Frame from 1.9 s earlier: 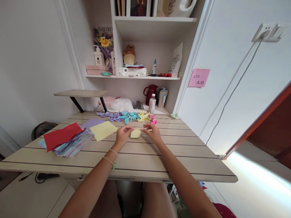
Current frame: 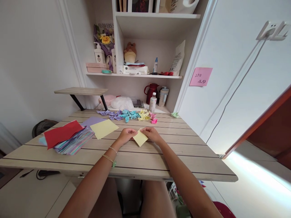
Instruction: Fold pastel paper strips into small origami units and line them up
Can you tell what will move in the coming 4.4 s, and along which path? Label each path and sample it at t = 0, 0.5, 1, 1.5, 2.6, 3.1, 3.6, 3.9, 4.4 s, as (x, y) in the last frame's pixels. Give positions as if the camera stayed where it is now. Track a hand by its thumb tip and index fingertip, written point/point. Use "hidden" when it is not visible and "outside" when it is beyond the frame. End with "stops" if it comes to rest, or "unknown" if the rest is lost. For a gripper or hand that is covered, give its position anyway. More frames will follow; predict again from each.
small folded yellow paper: (140, 138) (140, 136) (138, 140) (137, 133) (142, 133) stops
left hand: (139, 134)/(138, 135) (138, 133)/(137, 134) (137, 133)/(138, 133) (133, 129)/(132, 128) (137, 135)/(137, 134) (138, 135)/(137, 131) (139, 136)/(138, 132) stops
right hand: (142, 131)/(142, 134) (142, 130)/(144, 134) (140, 133)/(140, 136) (137, 140)/(137, 128) (142, 132)/(142, 130) (142, 133)/(144, 132) (143, 131)/(148, 132) stops

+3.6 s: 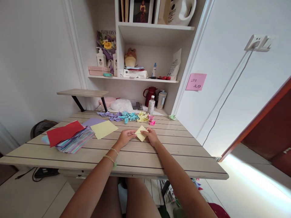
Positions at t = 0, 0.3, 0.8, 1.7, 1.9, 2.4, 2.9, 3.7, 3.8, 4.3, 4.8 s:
small folded yellow paper: (141, 133) (142, 133) (141, 134) (141, 136) (141, 136) (140, 132) (141, 134) (138, 131) (138, 131) (135, 130) (137, 128)
left hand: (138, 136)/(137, 132) (137, 135)/(137, 133) (137, 135)/(136, 134) (138, 137)/(137, 138) (138, 136)/(137, 138) (137, 135)/(135, 135) (137, 134)/(136, 135) (135, 133)/(132, 130) (134, 133)/(132, 131) (132, 130)/(131, 129) (137, 137)/(136, 132)
right hand: (142, 132)/(146, 133) (142, 132)/(146, 133) (141, 132)/(146, 133) (140, 135)/(144, 134) (140, 135)/(142, 127) (138, 135)/(145, 123) (149, 127)/(153, 122) (141, 134)/(139, 134) (141, 135)/(139, 134) (138, 140)/(137, 134) (143, 130)/(144, 131)

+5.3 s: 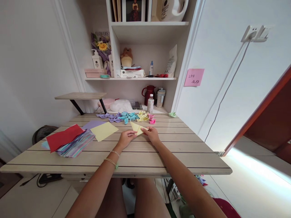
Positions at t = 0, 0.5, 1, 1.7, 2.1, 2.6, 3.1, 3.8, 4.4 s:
small folded yellow paper: (138, 129) (137, 131) (135, 130) (138, 131) (138, 132) (138, 132) (137, 132) (139, 136) (142, 136)
left hand: (137, 137)/(137, 133) (137, 135)/(130, 126) (137, 136)/(129, 126) (137, 135)/(135, 131) (136, 133)/(136, 131) (134, 132)/(135, 133) (134, 131)/(134, 133) (134, 130)/(135, 132) (136, 134)/(135, 134)
right hand: (142, 129)/(144, 131) (140, 132)/(143, 128) (138, 137)/(141, 128) (148, 126)/(148, 126) (142, 131)/(139, 131) (141, 131)/(139, 132) (140, 132)/(138, 130) (140, 137)/(138, 134) (142, 135)/(140, 133)

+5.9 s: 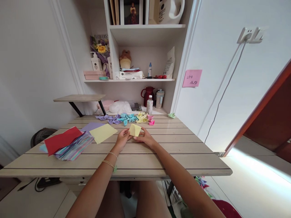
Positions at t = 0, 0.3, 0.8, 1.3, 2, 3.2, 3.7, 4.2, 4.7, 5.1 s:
small folded yellow paper: (135, 131) (140, 133) (137, 137) (138, 138) (136, 132) (138, 133) (140, 140) (135, 134) stops
left hand: (131, 132)/(130, 130) (137, 138)/(136, 134) (138, 141)/(138, 138) (139, 141)/(138, 140) (135, 134)/(134, 131) (137, 138)/(138, 136) (138, 138)/(138, 135) (132, 133)/(132, 130) (134, 134)/(134, 131) (133, 134)/(134, 133)
right hand: (136, 138)/(138, 128) (140, 132)/(143, 124) (138, 134)/(138, 132) (138, 134)/(139, 134) (137, 136)/(140, 127) (142, 129)/(141, 132) (141, 131)/(140, 134) (137, 139)/(136, 131) (141, 131)/(139, 132) (139, 134)/(138, 132)

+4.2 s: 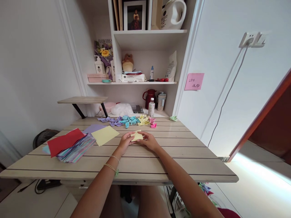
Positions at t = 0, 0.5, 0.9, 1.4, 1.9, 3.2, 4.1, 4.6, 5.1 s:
small folded yellow paper: (137, 136) (139, 136) (138, 137) (140, 139) (140, 140) (138, 136) (139, 141) stops
left hand: (134, 136)/(134, 132) (136, 136)/(137, 133) (136, 136)/(136, 135) (137, 139)/(137, 136) (137, 138)/(137, 138) (135, 136)/(133, 134) (139, 142)/(137, 140) stops
right hand: (139, 141)/(138, 133) (143, 134)/(141, 135) (142, 137)/(141, 135) (142, 136)/(143, 136) (140, 138)/(142, 134) (144, 136)/(141, 130) (141, 137)/(143, 138) (141, 137)/(142, 139) (141, 137)/(143, 136)

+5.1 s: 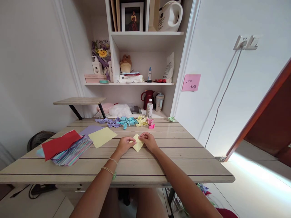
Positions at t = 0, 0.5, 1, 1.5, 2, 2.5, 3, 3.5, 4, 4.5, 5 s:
small folded yellow paper: (137, 143) (136, 144) (134, 141) (134, 140) (138, 141) (136, 133) (135, 133) (136, 137) (137, 136) (137, 135) (137, 138)
left hand: (137, 144)/(136, 142) (137, 144)/(134, 141) (136, 141)/(131, 137) (135, 140)/(127, 135) (136, 141)/(136, 138) (133, 138)/(133, 136) (134, 138)/(134, 139) (134, 138)/(133, 136) (135, 139)/(135, 138) (134, 138)/(134, 137) (137, 144)/(136, 140)
right hand: (139, 138)/(141, 137) (138, 139)/(141, 138) (136, 142)/(139, 137) (137, 139)/(139, 138) (141, 134)/(142, 131) (139, 136)/(140, 138) (140, 135)/(139, 136) (140, 138)/(139, 137) (139, 138)/(139, 140) (139, 137)/(141, 139) (139, 140)/(140, 136)

